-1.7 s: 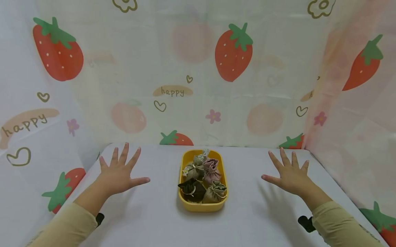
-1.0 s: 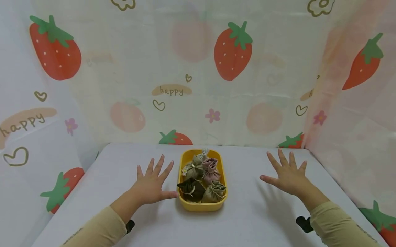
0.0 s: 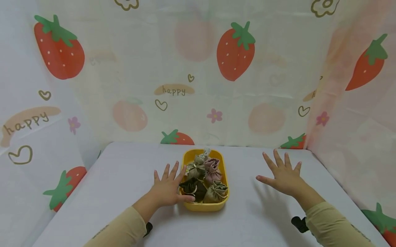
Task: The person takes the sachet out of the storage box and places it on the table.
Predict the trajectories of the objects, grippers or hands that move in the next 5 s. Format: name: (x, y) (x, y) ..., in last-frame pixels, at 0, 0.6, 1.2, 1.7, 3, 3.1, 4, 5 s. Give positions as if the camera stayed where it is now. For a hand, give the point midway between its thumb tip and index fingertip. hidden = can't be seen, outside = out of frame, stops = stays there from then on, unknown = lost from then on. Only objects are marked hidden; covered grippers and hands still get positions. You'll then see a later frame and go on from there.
right hand: (254, 162) (251, 162) (245, 161) (236, 162) (217, 180) (216, 182) (215, 185) (217, 176)

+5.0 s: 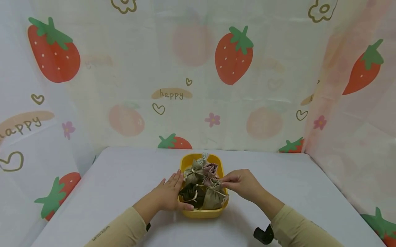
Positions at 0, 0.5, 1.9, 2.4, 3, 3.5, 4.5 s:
tan drawstring sachet: (214, 196) (215, 190) (242, 165) (243, 167) (242, 171) stops
right hand: (215, 181) (217, 174) (243, 152) (243, 154) (240, 158) (238, 162) (239, 157)

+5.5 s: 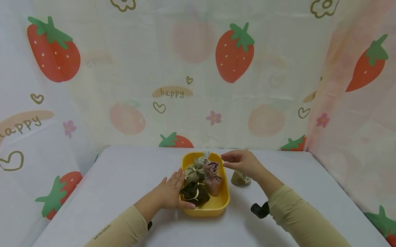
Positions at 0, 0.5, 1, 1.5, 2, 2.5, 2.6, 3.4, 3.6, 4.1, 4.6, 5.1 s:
dark brown drawstring sachet: (196, 194) (196, 194) (196, 194) (196, 194) (196, 195) (198, 196) (198, 196) (203, 185) (207, 181) (217, 170) (225, 164) (242, 157)
right hand: (218, 159) (205, 169) (198, 176) (193, 180) (192, 185) (193, 182) (194, 181) (202, 169) (206, 164) (217, 154) (225, 147) (241, 141)

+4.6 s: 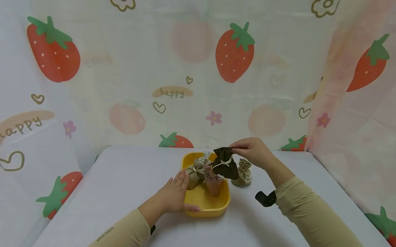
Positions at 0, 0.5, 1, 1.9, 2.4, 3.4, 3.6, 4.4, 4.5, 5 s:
dark brown drawstring sachet: (225, 164) (242, 157) (258, 154) (263, 165) (259, 169) (257, 174) stops
right hand: (225, 148) (242, 141) (258, 138) (262, 148) (259, 154) (258, 158) (259, 157) (254, 150) (252, 149) (241, 148)

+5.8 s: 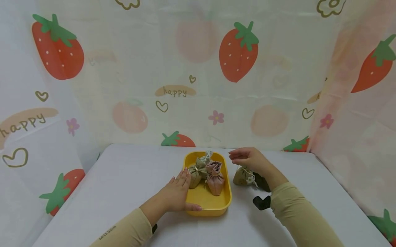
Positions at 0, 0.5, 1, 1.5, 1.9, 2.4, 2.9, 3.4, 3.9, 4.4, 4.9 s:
pink drawstring sachet: (215, 178) (215, 178) (215, 178) (215, 179) (215, 181) (217, 182) (218, 179) (221, 174) (224, 170) (229, 167) (238, 162)
right hand: (225, 155) (219, 161) (214, 164) (213, 166) (214, 166) (215, 165) (218, 160) (220, 156) (224, 152) (229, 148) (238, 142)

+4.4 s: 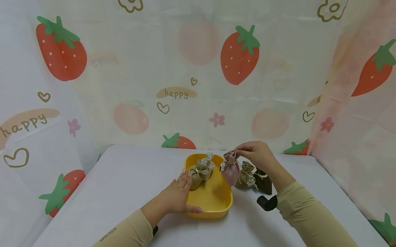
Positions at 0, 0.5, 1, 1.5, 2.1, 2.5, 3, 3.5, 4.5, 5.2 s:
pink drawstring sachet: (230, 169) (239, 164) (252, 160) (271, 159) (284, 161) (287, 165) (287, 172) (282, 179) (281, 184) (282, 184)
right hand: (230, 150) (239, 144) (253, 140) (271, 138) (285, 141) (288, 146) (287, 153) (281, 159) (276, 164) (278, 160)

